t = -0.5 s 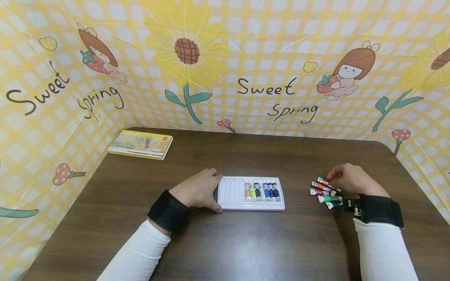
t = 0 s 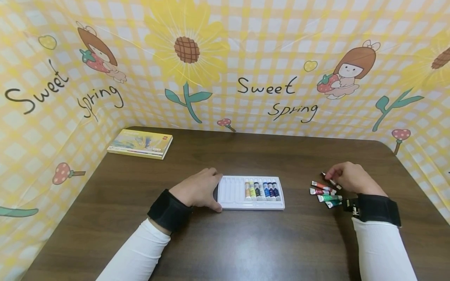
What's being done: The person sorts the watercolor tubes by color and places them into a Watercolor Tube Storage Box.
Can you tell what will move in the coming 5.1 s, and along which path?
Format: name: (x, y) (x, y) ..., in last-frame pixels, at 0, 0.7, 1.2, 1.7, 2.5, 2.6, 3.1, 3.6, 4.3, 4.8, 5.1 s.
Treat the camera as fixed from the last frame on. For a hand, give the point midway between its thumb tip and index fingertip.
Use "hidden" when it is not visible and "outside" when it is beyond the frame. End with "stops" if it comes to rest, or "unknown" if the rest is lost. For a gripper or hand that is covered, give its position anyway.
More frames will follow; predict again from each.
brown watercolor tube: (331, 181) (335, 179) (333, 176) (333, 174) (332, 173) (332, 173) (331, 172) (317, 168) (283, 173) (261, 183) (253, 186)
right hand: (323, 179) (328, 177) (327, 175) (327, 172) (326, 174) (326, 173) (323, 173) (309, 169) (276, 174) (253, 183) (244, 186)

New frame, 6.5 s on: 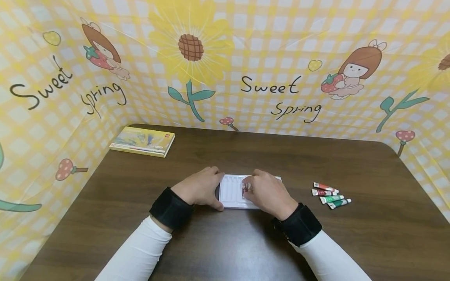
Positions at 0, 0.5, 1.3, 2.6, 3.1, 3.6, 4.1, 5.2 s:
orange-red watercolor tube: (326, 187) (326, 187) (326, 187) (324, 186) (327, 182) (328, 182) (326, 180) (325, 177)
right hand: (237, 189) (237, 190) (238, 188) (314, 184) (318, 180) (320, 178) (319, 179) (315, 179)

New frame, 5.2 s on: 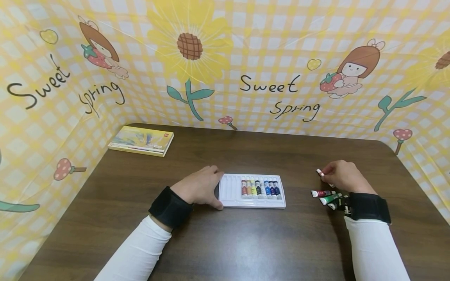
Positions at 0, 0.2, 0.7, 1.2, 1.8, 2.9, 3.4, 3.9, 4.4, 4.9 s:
orange-red watercolor tube: (323, 176) (324, 176) (320, 174) (293, 173) (250, 176) (239, 187) stops
right hand: (314, 177) (314, 177) (309, 175) (283, 173) (243, 179) (232, 185) (232, 187) (232, 187) (231, 188) (238, 181)

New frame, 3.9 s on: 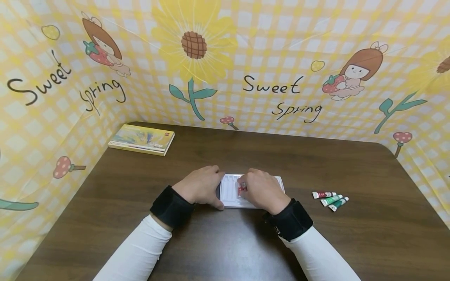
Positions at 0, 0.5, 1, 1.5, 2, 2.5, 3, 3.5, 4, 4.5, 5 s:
crimson watercolor tube: (324, 194) (324, 194) (324, 194) (324, 194) (324, 194) (326, 196) (326, 187) stops
right hand: (233, 188) (233, 189) (239, 182) (274, 177) (311, 184) (312, 190) (313, 188) (313, 184) (314, 185) (314, 181) (316, 186)

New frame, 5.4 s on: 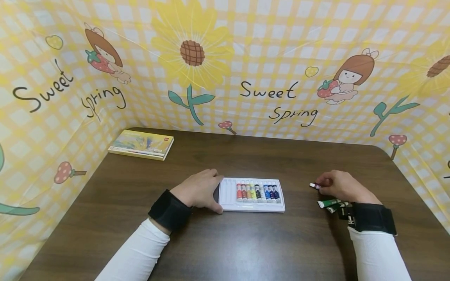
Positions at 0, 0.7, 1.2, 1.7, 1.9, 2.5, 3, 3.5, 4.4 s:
crimson watercolor tube: (318, 187) (319, 185) (319, 185) (312, 182) (301, 180) (253, 181) (239, 182) (236, 186) (235, 190)
right hand: (310, 188) (310, 187) (310, 187) (303, 184) (292, 183) (247, 184) (232, 188) (227, 186) (227, 191)

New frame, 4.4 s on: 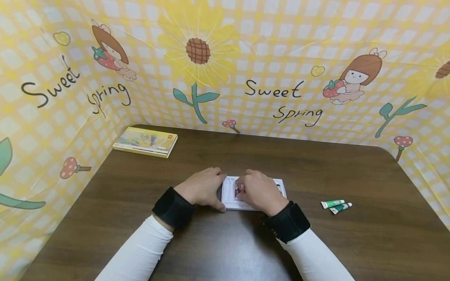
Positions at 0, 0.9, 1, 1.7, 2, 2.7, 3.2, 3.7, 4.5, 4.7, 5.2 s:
light green watercolor tube: (333, 204) (333, 204) (333, 204) (333, 204) (332, 202) (330, 195) (328, 191) (328, 191) (328, 192) (327, 192) (305, 186)
right hand: (230, 189) (239, 184) (249, 180) (319, 190) (324, 196) (320, 190) (320, 193) (319, 191) (319, 192) (317, 192) (295, 187)

